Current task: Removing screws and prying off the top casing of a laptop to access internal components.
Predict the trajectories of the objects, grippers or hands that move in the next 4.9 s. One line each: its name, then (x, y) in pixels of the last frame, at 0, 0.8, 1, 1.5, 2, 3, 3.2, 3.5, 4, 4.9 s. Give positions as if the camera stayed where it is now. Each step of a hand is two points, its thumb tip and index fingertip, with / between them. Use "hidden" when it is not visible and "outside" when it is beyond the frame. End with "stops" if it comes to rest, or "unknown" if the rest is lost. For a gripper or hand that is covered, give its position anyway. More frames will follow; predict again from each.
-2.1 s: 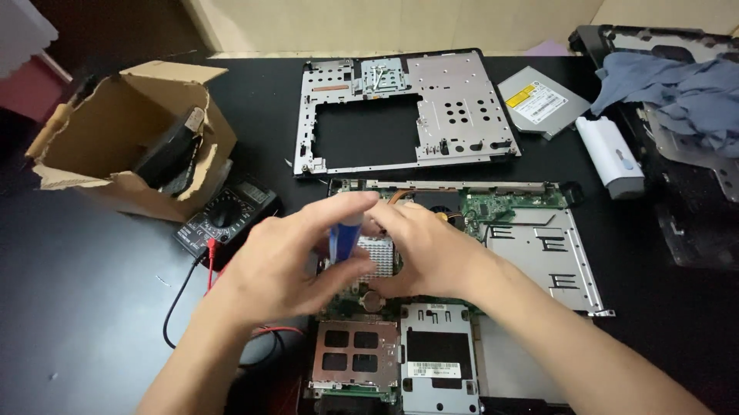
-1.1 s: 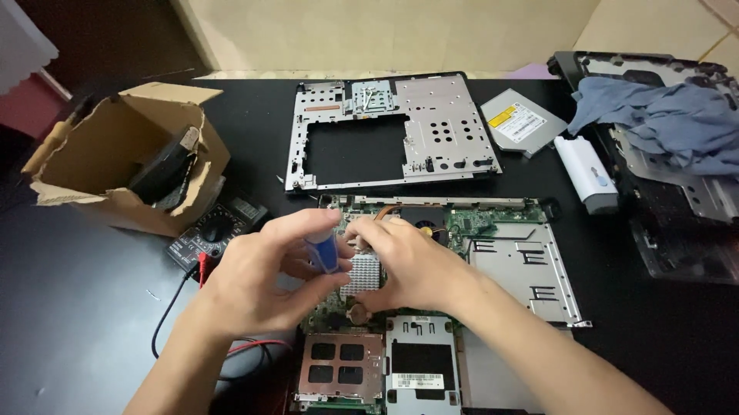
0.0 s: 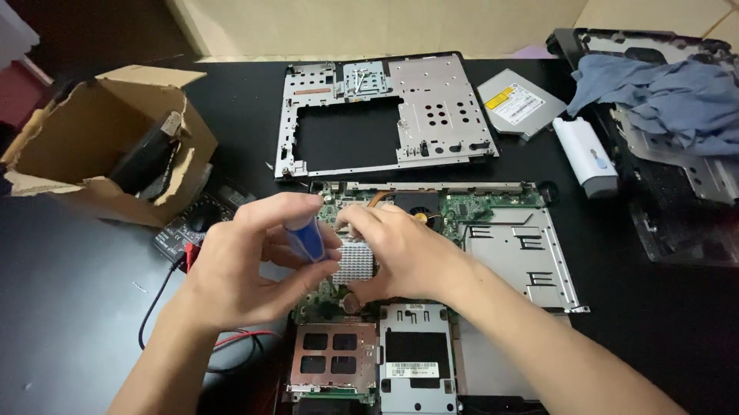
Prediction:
blue-handled screwdriver: (309, 241) (306, 239) (314, 245) (327, 234) (307, 240) (305, 244) (302, 235) (306, 239) (307, 234) (230, 201)
left hand: (330, 269)/(310, 199) (327, 264)/(305, 197) (339, 285)/(307, 198) (333, 268)/(313, 191) (328, 275)/(300, 197) (319, 282)/(306, 200) (320, 270)/(302, 193) (311, 271)/(302, 198) (325, 275)/(295, 191) (251, 211)/(159, 148)
right hand: (352, 300)/(339, 236) (356, 296)/(340, 232) (358, 296)/(340, 230) (365, 291)/(332, 224) (369, 284)/(339, 224) (355, 294)/(335, 227) (350, 302)/(333, 232) (354, 296)/(334, 233) (353, 300)/(336, 228) (362, 287)/(370, 285)

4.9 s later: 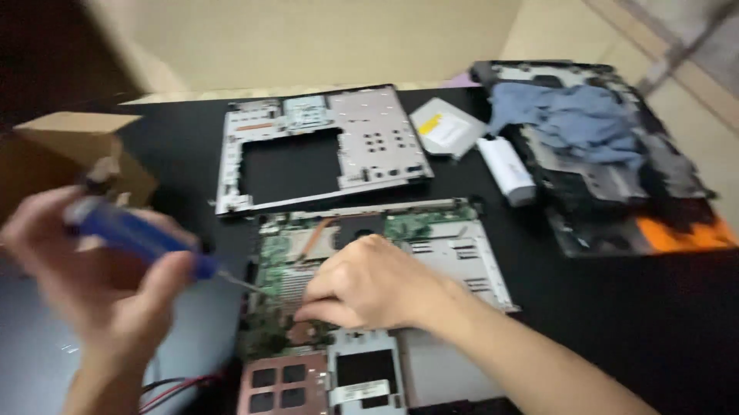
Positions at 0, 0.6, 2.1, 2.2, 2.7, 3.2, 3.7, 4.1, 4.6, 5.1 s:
blue-handled screwdriver: (156, 242) (165, 245) (89, 239) (96, 236) (115, 239) (102, 236) (133, 240) (111, 228) (125, 171) (182, 188)
silver finned heatsink: (297, 286) (297, 286) (570, 238) (599, 234) (637, 157) (552, 155) stops
left hand: (180, 250)/(75, 198) (200, 251)/(99, 207) (111, 228)/(39, 210) (120, 227)/(21, 185) (137, 230)/(35, 199) (125, 231)/(19, 206) (153, 235)/(55, 203) (132, 222)/(31, 194) (132, 160)/(46, 127) (199, 196)/(127, 134)
right hand: (303, 311)/(314, 309) (556, 256)/(564, 231) (576, 264)/(575, 263) (608, 264)/(602, 245) (640, 179)/(635, 162) (561, 164)/(550, 154) (363, 297)/(358, 267) (294, 275)/(301, 231) (287, 284)/(304, 240) (295, 282)/(304, 245)

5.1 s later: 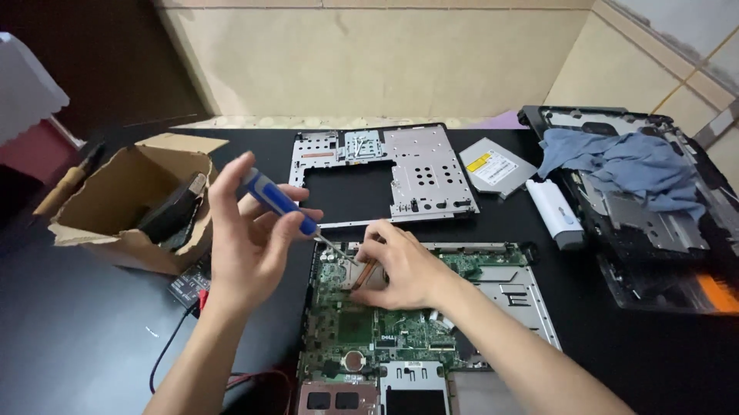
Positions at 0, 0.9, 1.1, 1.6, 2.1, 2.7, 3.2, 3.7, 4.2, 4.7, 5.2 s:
blue-handled screwdriver: (286, 207) (294, 215) (301, 216) (321, 228) (326, 229) (336, 233) (322, 229) (316, 224) (318, 226) (322, 230) (316, 230)
left hand: (297, 216)/(256, 163) (308, 229)/(277, 170) (313, 234)/(291, 177) (328, 247)/(322, 191) (341, 252)/(327, 195) (351, 255)/(330, 201) (331, 249)/(325, 188) (333, 245)/(321, 181) (338, 249)/(320, 189) (346, 248)/(325, 195) (335, 249)/(317, 189)
right hand: (352, 299)/(363, 266) (357, 295)/(360, 259) (359, 295)/(360, 263) (360, 294)/(360, 267) (360, 293)/(357, 274) (377, 282)/(355, 259) (378, 294)/(359, 254) (383, 290)/(365, 254) (380, 293)/(365, 253) stops

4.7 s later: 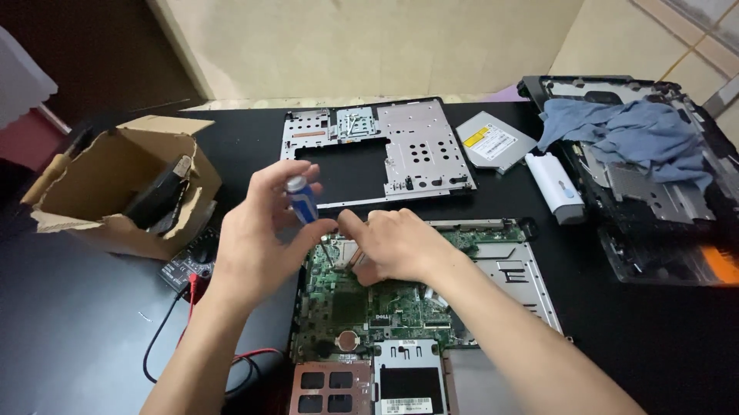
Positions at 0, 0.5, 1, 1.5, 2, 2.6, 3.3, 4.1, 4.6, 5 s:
blue-handled screwdriver: (306, 209) (300, 209) (311, 206) (309, 195) (313, 201) (236, 134) (291, 154) (309, 179) (309, 180) (315, 179)
left hand: (333, 227)/(306, 171) (321, 229)/(299, 165) (330, 233)/(307, 169) (318, 190)/(306, 178) (320, 203)/(317, 194) (277, 173)/(250, 131) (311, 172)/(317, 154) (333, 201)/(319, 175) (331, 210)/(283, 119) (323, 189)/(308, 133)
right hand: (368, 273)/(358, 233) (369, 275)/(357, 234) (369, 268)/(344, 224) (364, 275)/(340, 207) (364, 277)/(344, 215) (364, 278)/(345, 205) (362, 276)/(349, 203) stops

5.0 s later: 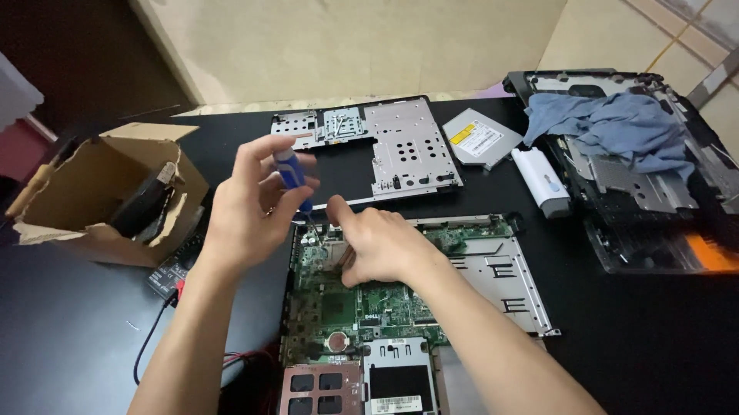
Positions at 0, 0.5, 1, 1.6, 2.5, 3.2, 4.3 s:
blue-handled screwdriver: (296, 182) (298, 184) (296, 179) (291, 183) (275, 189) (272, 187) (274, 183)
left hand: (305, 192)/(287, 136) (309, 195)/(302, 137) (325, 203)/(291, 131) (306, 207)/(284, 146) (297, 208)/(269, 157) (293, 207)/(274, 151) (281, 205)/(270, 144)
right hand: (348, 282)/(336, 202) (351, 281)/(333, 207) (349, 282)/(333, 206) (350, 281)/(335, 204) (346, 285)/(331, 210) stops

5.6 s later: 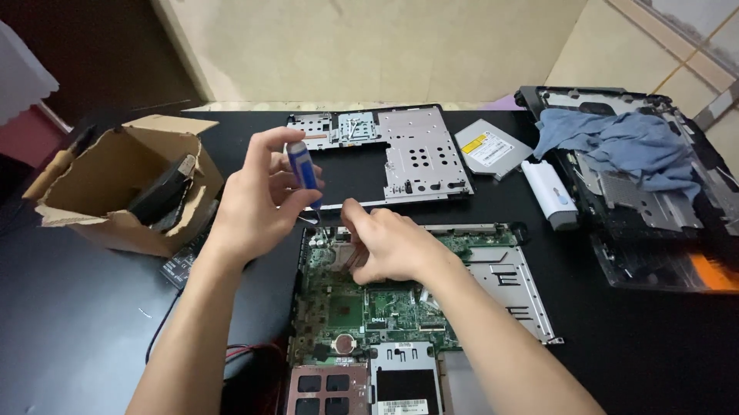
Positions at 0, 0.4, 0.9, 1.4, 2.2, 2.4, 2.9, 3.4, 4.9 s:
blue-handled screwdriver: (305, 174) (291, 172) (290, 171) (297, 179) (314, 180) (349, 195) (363, 200) stops
left hand: (313, 196)/(298, 134) (314, 183)/(279, 133) (310, 187)/(288, 130) (317, 190)/(283, 148) (335, 184)/(307, 127) (369, 204)/(353, 153) (382, 210)/(369, 165) (387, 221)/(382, 162) (389, 227)/(381, 165)
right hand: (360, 278)/(348, 228) (360, 276)/(350, 231) (360, 280)/(351, 235) (359, 277)/(351, 235) (394, 269)/(385, 230) (399, 280)/(387, 232) (425, 275)/(401, 232) (457, 264)/(425, 244) (436, 247)/(439, 250)

